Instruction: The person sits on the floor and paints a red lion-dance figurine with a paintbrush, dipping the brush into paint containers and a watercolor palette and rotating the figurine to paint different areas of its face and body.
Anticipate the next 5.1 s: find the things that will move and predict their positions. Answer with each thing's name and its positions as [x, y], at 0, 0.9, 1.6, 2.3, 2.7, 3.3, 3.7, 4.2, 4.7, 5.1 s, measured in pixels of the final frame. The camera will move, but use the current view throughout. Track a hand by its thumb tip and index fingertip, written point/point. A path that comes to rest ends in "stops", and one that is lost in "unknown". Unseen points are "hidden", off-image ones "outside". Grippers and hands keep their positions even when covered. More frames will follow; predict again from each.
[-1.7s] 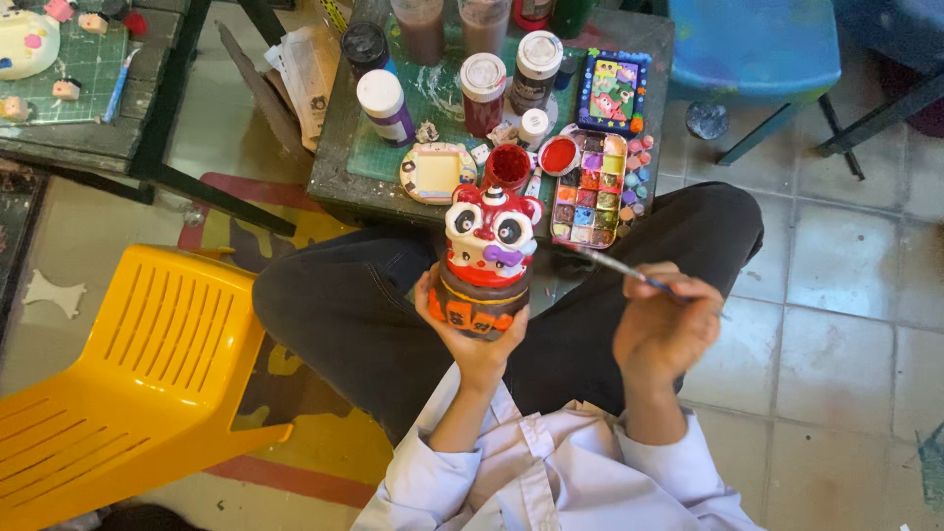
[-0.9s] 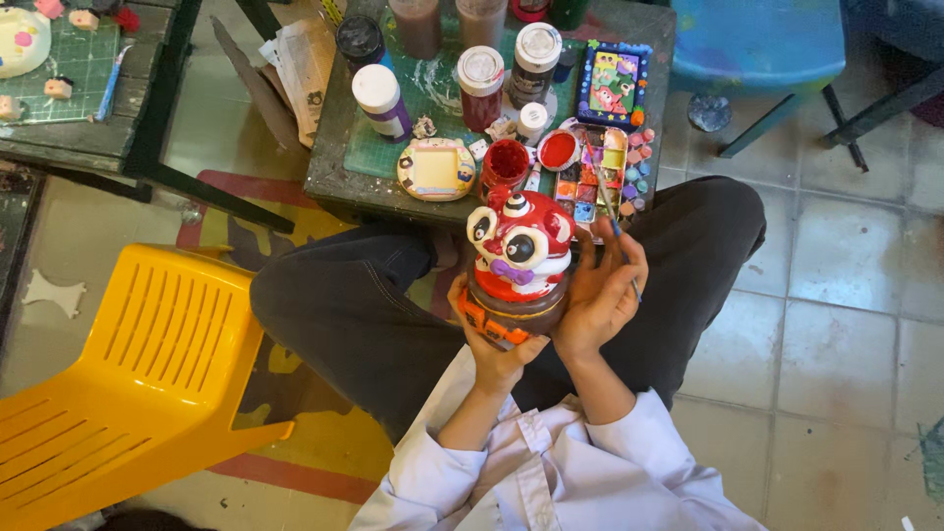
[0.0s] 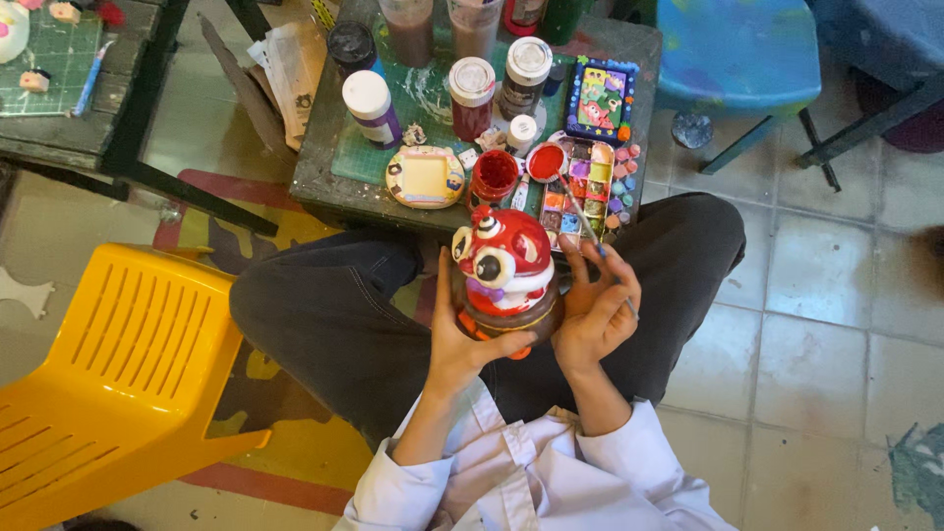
red lion-dance figurine: [504, 277] [489, 277] [489, 277] [486, 276] [485, 276] [481, 276] [450, 275] [426, 269] stops
thin paintbrush: [593, 236] [621, 356] [619, 352] [615, 355] [608, 346] [616, 347] [636, 311] [629, 246] [624, 189] [620, 150]
left hand: [525, 339]/[448, 246] [527, 327]/[413, 266] [526, 328]/[416, 266] [521, 326]/[417, 266] [522, 329]/[416, 268] [519, 325]/[413, 268] [493, 317]/[389, 269] [470, 306]/[374, 268] stops
right hand: [619, 292]/[609, 258] [649, 357]/[630, 345] [645, 351]/[624, 336] [639, 358]/[624, 341] [629, 343]/[611, 332] [646, 343]/[627, 332] [684, 307]/[653, 306] [512, 179]/[518, 178] [496, 162]/[507, 166] [640, 129]/[612, 150]

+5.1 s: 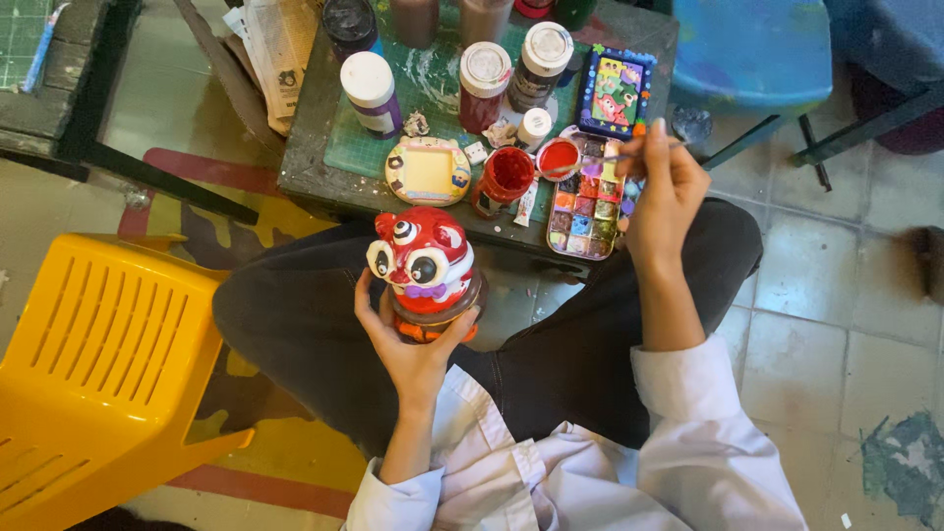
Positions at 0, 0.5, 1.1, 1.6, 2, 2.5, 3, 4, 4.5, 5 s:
red lion-dance figurine: [426, 271] [436, 285] [447, 290] stops
thin paintbrush: [637, 150] [610, 321] [607, 361] [600, 372] [605, 373] [611, 373] [596, 373] [590, 389] [573, 389] [591, 377]
left hand: [473, 314]/[373, 268] [483, 338]/[384, 276] [493, 350]/[389, 274] stops
right hand: [661, 129]/[629, 150] [693, 331]/[659, 324] [656, 382]/[623, 357] [645, 395]/[614, 371] [648, 391]/[615, 371] [654, 393]/[626, 368] [625, 386]/[603, 369] [615, 406]/[595, 381] [590, 414]/[580, 388] [613, 388]/[597, 370]

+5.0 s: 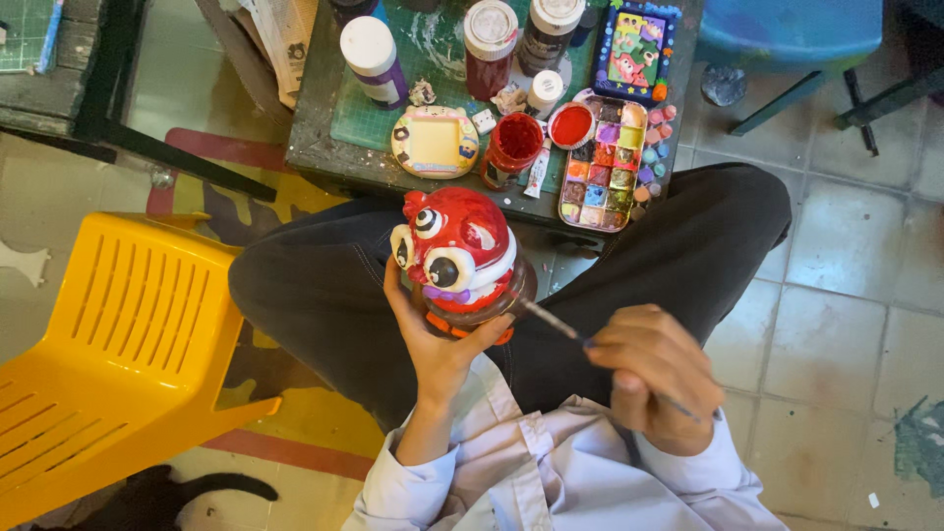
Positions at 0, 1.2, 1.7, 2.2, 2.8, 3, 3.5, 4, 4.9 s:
red lion-dance figurine: [460, 260] [459, 263] [471, 277] [472, 277] [482, 266] [483, 265] [488, 265] [508, 260] [512, 257]
thin paintbrush: [596, 350] [591, 356] [642, 345] [630, 332] [631, 324] [596, 338] [619, 319] [622, 276] [598, 281]
left hand: [505, 319]/[403, 250] [501, 324]/[402, 250] [480, 350]/[447, 259] [482, 348]/[448, 257] [492, 334]/[452, 243] [495, 332]/[454, 244] [497, 332]/[458, 241] [503, 327]/[473, 235] [527, 321]/[447, 222]
right hand: [618, 361]/[603, 343] [614, 360]/[600, 351] [692, 371]/[661, 335] [664, 342]/[638, 317] [668, 331]/[644, 314] [615, 342]/[605, 326] [641, 313]/[626, 309] [689, 247]/[647, 267] [655, 249]/[619, 269]

